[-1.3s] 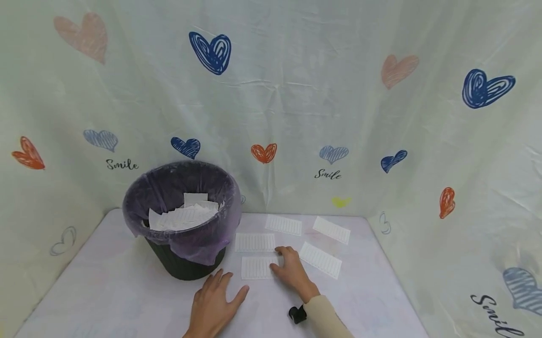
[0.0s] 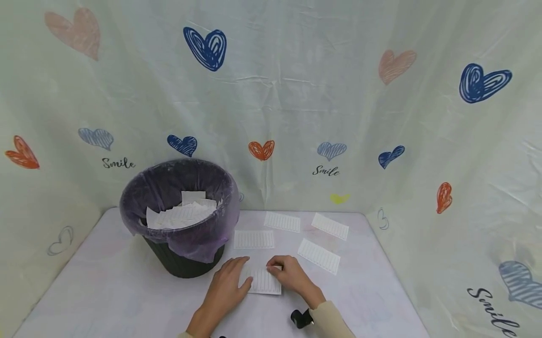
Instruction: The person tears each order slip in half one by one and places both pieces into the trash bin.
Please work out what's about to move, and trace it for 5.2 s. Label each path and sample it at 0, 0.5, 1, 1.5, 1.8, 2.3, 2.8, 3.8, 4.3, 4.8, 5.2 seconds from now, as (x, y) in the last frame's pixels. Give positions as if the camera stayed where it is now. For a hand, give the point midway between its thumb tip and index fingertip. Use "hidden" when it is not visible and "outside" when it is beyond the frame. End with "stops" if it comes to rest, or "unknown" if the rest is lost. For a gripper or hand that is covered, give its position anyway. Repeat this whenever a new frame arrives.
left hand: (247, 271) (253, 273) (256, 280) (258, 279) (257, 278) (258, 280) (257, 280) (256, 277) (257, 273) (255, 268) (256, 266)

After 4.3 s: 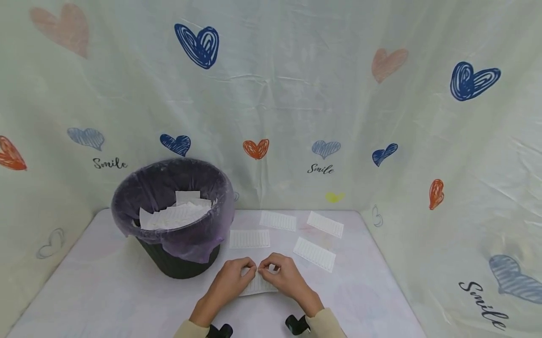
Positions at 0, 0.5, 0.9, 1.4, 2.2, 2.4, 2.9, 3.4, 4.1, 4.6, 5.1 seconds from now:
white order slip: (257, 283) (256, 279) (257, 274) (259, 270) stops
left hand: (253, 273) (251, 267) (251, 265) (245, 263) (243, 259) (243, 261) (241, 266) stops
right hand: (255, 273) (254, 271) (260, 264) (268, 260) (272, 258) (271, 261) stops

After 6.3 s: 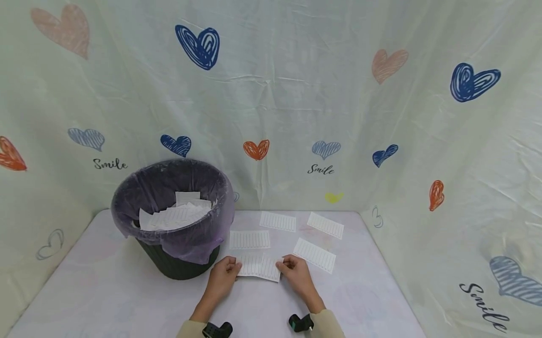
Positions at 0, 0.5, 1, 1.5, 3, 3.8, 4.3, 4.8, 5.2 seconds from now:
white order slip: (258, 267) (258, 266) (258, 266) (257, 266) (256, 261) (257, 261) (244, 261) stops

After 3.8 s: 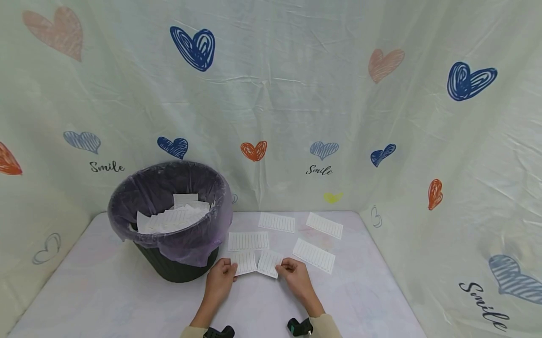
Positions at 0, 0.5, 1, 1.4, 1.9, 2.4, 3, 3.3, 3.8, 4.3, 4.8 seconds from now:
white order slip: (256, 263) (243, 262) (245, 261) (246, 262) (246, 263) (250, 265) (249, 272) (247, 276) (238, 281) (199, 254) (169, 227)
white order slip half: hidden (271, 264) (271, 263) (272, 263) (272, 265) (274, 260) (277, 251) (272, 245) (259, 225) (242, 209) (225, 200)
left hand: (232, 267) (229, 267) (233, 265) (234, 265) (234, 267) (239, 270) (236, 276) (235, 278) (220, 273) (175, 247) (142, 223)
right hand: (274, 271) (275, 270) (276, 270) (277, 270) (277, 269) (278, 267) (282, 256) (277, 248) (265, 227) (249, 208) (234, 197)

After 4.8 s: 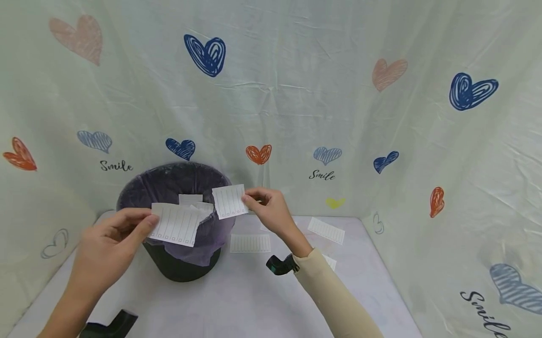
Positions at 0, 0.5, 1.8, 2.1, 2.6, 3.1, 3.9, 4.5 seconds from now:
white order slip: (175, 224) (160, 204) (154, 189) (153, 190) (152, 187) (156, 187) (160, 205) hidden
white order slip half: (229, 201) (217, 193) (200, 187) (198, 197) (196, 201) (195, 203) hidden hidden
left hand: (150, 220) (134, 200) (128, 182) (129, 182) (127, 180) (133, 179) (139, 180) (172, 191)
right hand: (238, 198) (226, 190) (207, 184) (202, 188) (199, 194) (198, 194) (213, 189) (255, 201)

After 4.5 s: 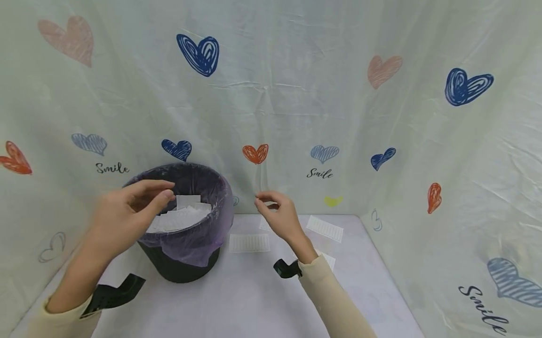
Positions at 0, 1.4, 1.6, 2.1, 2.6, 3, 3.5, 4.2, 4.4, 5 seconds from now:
white order slip: (250, 243) (250, 243) (250, 243) (241, 245) (241, 257) (248, 262) (256, 267) (256, 281) stops
left hand: (167, 192) (242, 264) (240, 273) (235, 281) (238, 280) (242, 281) (245, 270) (249, 269) (251, 273) (250, 275)
right hand: (252, 200) (251, 235) (250, 236) (250, 242) (255, 250) (258, 252) (261, 258) (257, 272) stops

